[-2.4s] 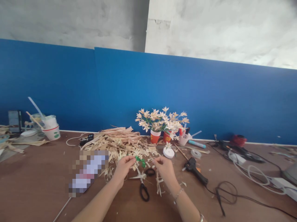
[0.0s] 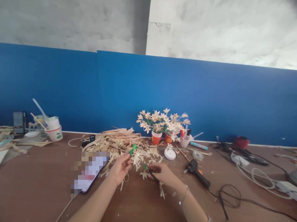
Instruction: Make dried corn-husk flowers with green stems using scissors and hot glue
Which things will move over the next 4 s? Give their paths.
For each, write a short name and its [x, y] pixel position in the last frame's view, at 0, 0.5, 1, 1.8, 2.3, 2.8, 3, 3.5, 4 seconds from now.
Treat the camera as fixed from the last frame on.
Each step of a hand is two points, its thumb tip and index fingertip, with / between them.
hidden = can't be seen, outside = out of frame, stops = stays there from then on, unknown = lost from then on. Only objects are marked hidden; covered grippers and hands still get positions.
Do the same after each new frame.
green husk strip: [133, 149] [137, 153] [135, 154] [139, 156] [140, 159] [140, 161] [140, 161] [141, 162] [140, 164]
left hand: [131, 156]/[129, 154] [134, 158]/[132, 156] [137, 161]/[135, 161] [138, 161]/[136, 161] [138, 161]/[136, 162] [138, 162]/[137, 163] [138, 162]/[137, 163] [139, 163]/[138, 164] [139, 164]/[140, 160]
right hand: [149, 176]/[146, 169] [146, 177]/[144, 168] [145, 177]/[143, 169] [142, 174]/[141, 169] stops

